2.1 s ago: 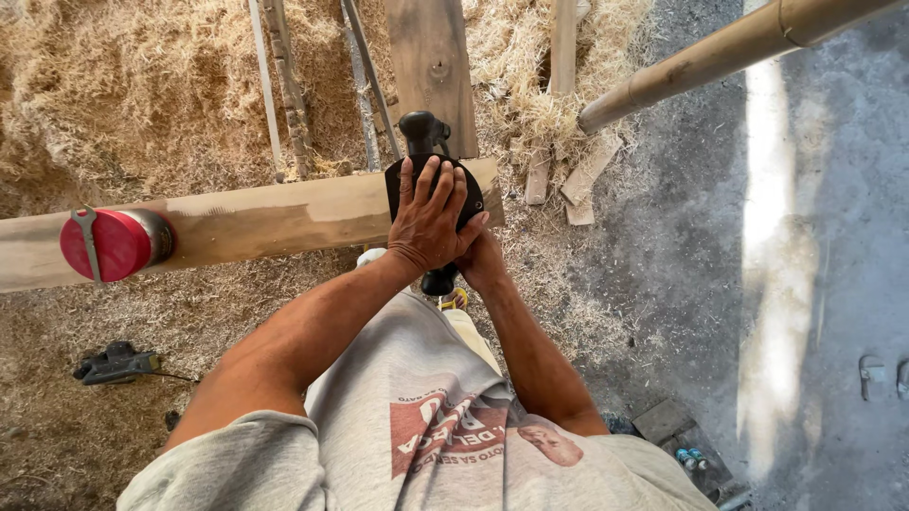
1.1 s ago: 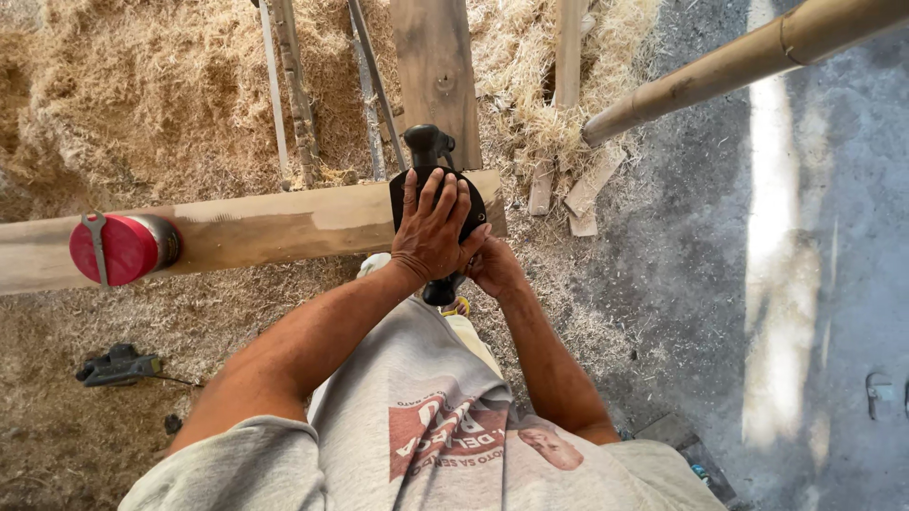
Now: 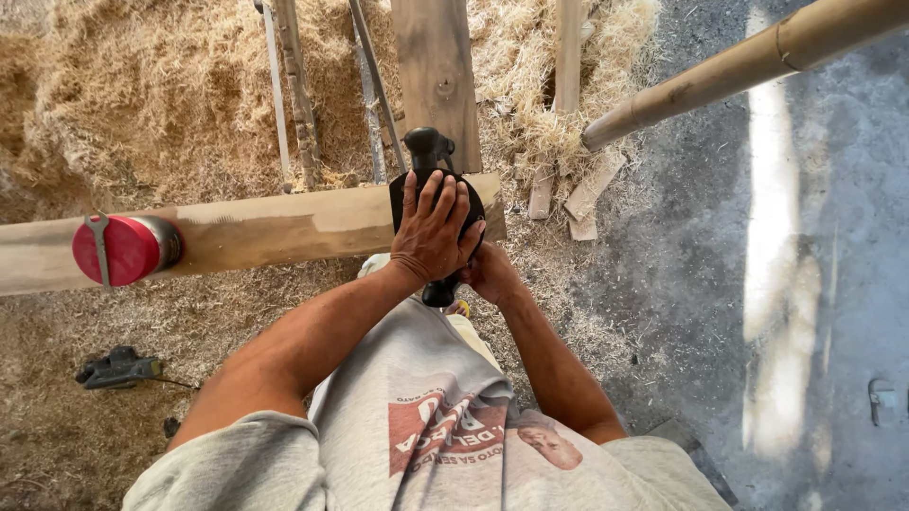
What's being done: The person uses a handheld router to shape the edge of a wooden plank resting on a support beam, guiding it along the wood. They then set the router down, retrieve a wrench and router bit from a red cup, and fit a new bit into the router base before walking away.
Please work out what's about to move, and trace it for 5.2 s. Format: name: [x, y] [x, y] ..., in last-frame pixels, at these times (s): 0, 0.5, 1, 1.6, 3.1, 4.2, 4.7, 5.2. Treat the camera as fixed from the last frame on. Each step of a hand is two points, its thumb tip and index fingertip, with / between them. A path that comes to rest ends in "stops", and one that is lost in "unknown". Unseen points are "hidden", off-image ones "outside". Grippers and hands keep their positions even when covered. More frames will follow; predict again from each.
black handheld router: [435, 212] [437, 210] [437, 208] [437, 206] [457, 146] [473, 141] [471, 149] [459, 150]
left hand: [479, 224]/[461, 184] [479, 225]/[463, 185] [479, 221]/[462, 180] [479, 218]/[464, 178] [438, 169]/[427, 148] [481, 190]/[434, 155] [477, 199]/[431, 166] [459, 211]/[435, 196]
right hand: [468, 236]/[457, 247] [453, 243]/[451, 223] [466, 224]/[455, 223] [467, 231]/[457, 232] [477, 188]/[471, 184] [489, 178]/[478, 167] [488, 188]/[480, 181] [483, 196]/[487, 202]

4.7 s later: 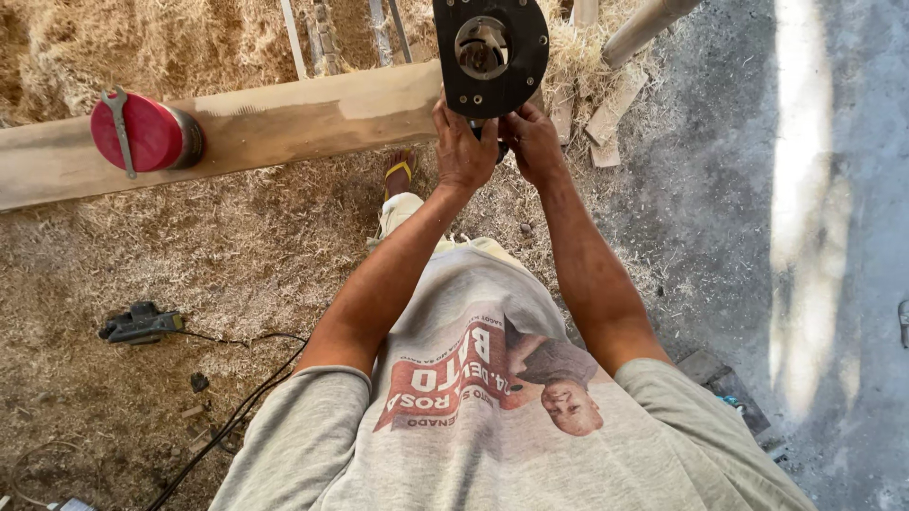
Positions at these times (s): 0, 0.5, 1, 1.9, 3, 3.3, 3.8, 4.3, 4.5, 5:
black handheld router: [487, 54] [474, 55] [460, 46] [452, 45] [466, 40] [468, 46] [473, 39] [469, 57] [466, 65] [459, 71]
left hand: [495, 111]/[445, 75] [476, 125]/[450, 109] [482, 113]/[478, 90] [476, 119]/[480, 90] [485, 120]/[481, 97] [446, 104]/[440, 110] outside [537, 63]/outside [532, 69]/outside [523, 74]/[491, 6]
right hand: [506, 101]/[495, 95] [500, 111]/[504, 117] [491, 101]/[496, 108] [483, 96]/[475, 102] [491, 99]/[486, 82] [493, 89]/[487, 79] [495, 85]/[487, 85] [497, 115]/[488, 111] [497, 128]/[494, 137] [485, 120]/[483, 141]

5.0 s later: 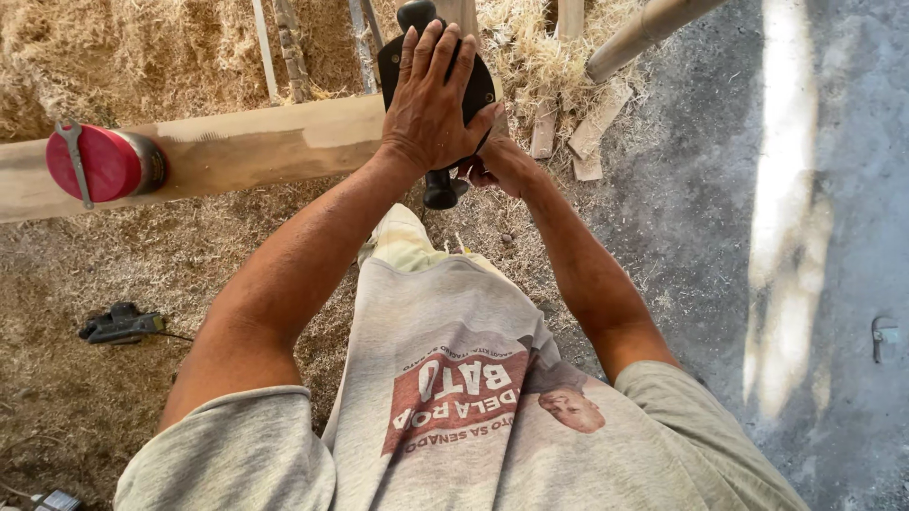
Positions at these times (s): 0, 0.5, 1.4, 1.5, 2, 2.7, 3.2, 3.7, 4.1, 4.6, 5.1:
black handheld router: [433, 94] [429, 98] [439, 154] [439, 157] [441, 160] [442, 154] [441, 154] [438, 155] [434, 156] [430, 152] [430, 144]
left hand: [494, 102]/[463, 34] [493, 109]/[462, 43] [492, 163]/[467, 109] [493, 166]/[468, 112] [492, 169]/[471, 118] [492, 163]/[470, 111] [489, 163]/[468, 111] [488, 164]/[467, 114] [483, 166]/[464, 115] [479, 163]/[460, 113] [482, 152]/[461, 101]
right hand: [462, 139]/[460, 160] [469, 141]/[459, 163] [472, 178]/[470, 199] [473, 182]/[471, 202] [472, 195]/[471, 207] [479, 197]/[473, 192] [477, 200]/[471, 202] [477, 200]/[462, 194] [468, 199]/[457, 193] [455, 191]/[445, 176] [466, 180]/[460, 188]

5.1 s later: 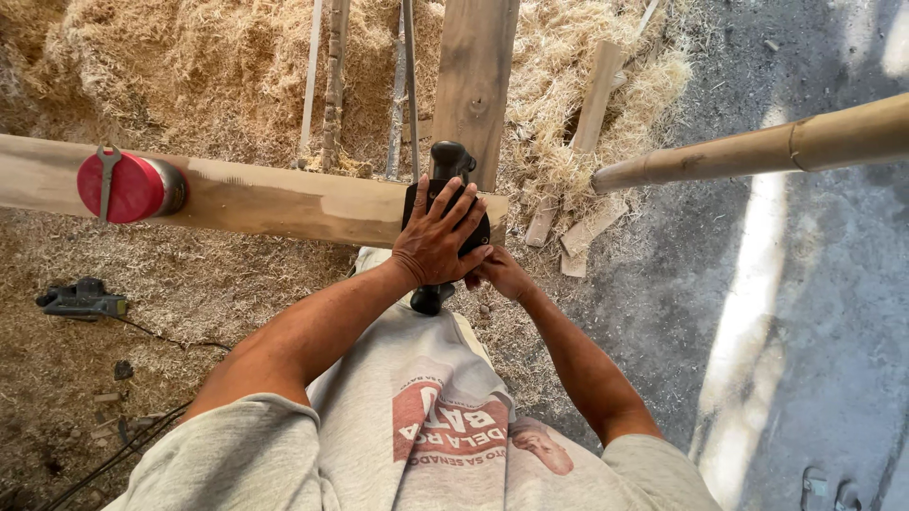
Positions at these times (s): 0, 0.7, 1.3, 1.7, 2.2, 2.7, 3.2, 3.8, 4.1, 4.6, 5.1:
black handheld router: [443, 224] [446, 225] [444, 227] [440, 226] [452, 209] [455, 210] [445, 207] [443, 206] [445, 197] [459, 206] [465, 203]
left hand: [487, 249]/[481, 200] [491, 248]/[483, 199] [488, 252]/[481, 205] [487, 251]/[478, 204] [493, 239]/[486, 190] [497, 239]/[491, 189] [491, 236]/[485, 186] [491, 236]/[484, 185] [489, 228]/[482, 178] [411, 189]/[401, 162] [452, 280]/[412, 227]
right hand: [468, 260]/[461, 265] [468, 251]/[464, 270] [451, 279]/[449, 268] [458, 258]/[446, 251] [473, 243]/[468, 261] [458, 253]/[461, 258] [455, 252]/[456, 257] [459, 242]/[451, 260] [463, 233]/[452, 252] [512, 233]/[489, 244] [484, 219]/[508, 218]

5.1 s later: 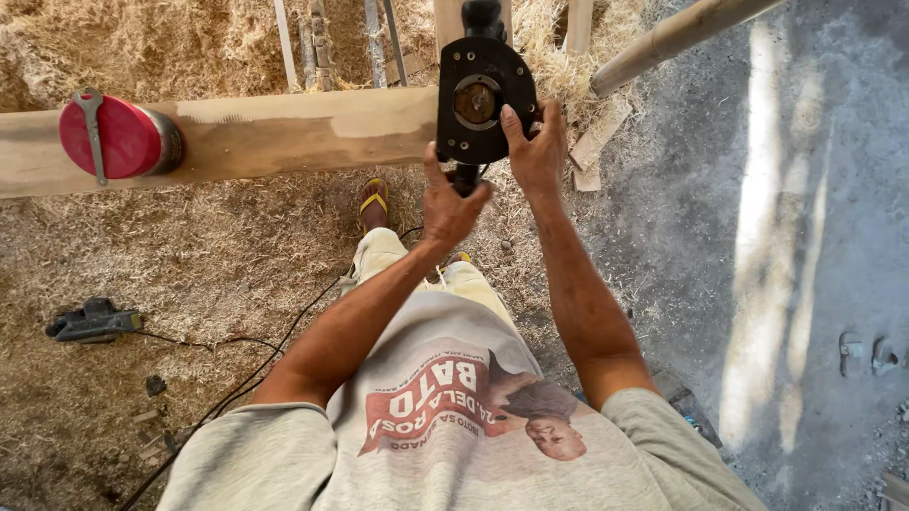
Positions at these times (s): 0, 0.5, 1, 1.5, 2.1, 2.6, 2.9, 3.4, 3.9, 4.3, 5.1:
black handheld router: [481, 102] [480, 108] [434, 124] [429, 133] [417, 124] [423, 102] [420, 92] [417, 87] [427, 80] [427, 62] [427, 66]
left hand: [486, 184]/[432, 139] [440, 167]/[415, 152] [329, 58]/[354, 94] [335, 59]/[350, 83] [349, 34]/[359, 61] [367, 10]/[384, 39] outside/[386, 24] outside/[381, 18] outside/[369, 22] outside/[371, 4] outside/[370, 18]
right hand: [507, 110]/[530, 109] [508, 61]/[529, 3] [479, 102]/[505, 72] [478, 121]/[513, 92] [471, 110]/[473, 133] [483, 79]/[474, 111] [477, 123]/[491, 78] [446, 90]/[475, 72] [459, 71]/[475, 49] [457, 41]/[474, 25] [457, 46]/[473, 28]

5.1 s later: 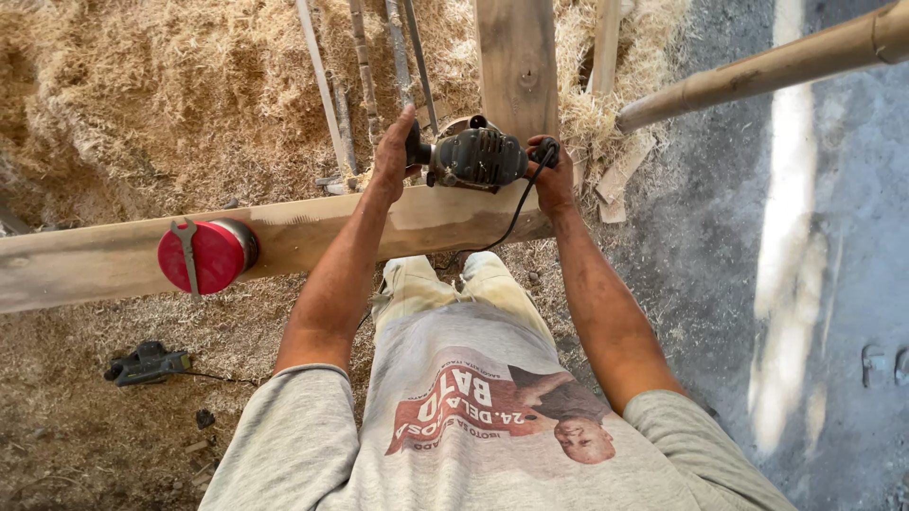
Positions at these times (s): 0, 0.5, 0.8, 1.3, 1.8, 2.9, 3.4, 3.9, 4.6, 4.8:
black handheld router: [477, 158] [472, 158] [472, 172] [480, 181] [477, 181] [464, 181] [468, 181] stops
left hand: [414, 90]/[423, 117] [400, 102]/[415, 115] [401, 139]/[420, 137] [457, 172]/[472, 177] [479, 158]/[491, 163] [461, 166]/[471, 157] [460, 183]/[467, 167] [469, 176]/[476, 169] [469, 171]/[472, 166] [435, 95]/[451, 109]
right hand: [510, 146]/[523, 125] [506, 156]/[514, 130] [512, 179]/[520, 152] [510, 206]/[528, 189] [493, 220]/[512, 207] [470, 225]/[486, 213] [483, 215]/[503, 193] [495, 206]/[517, 186] stops

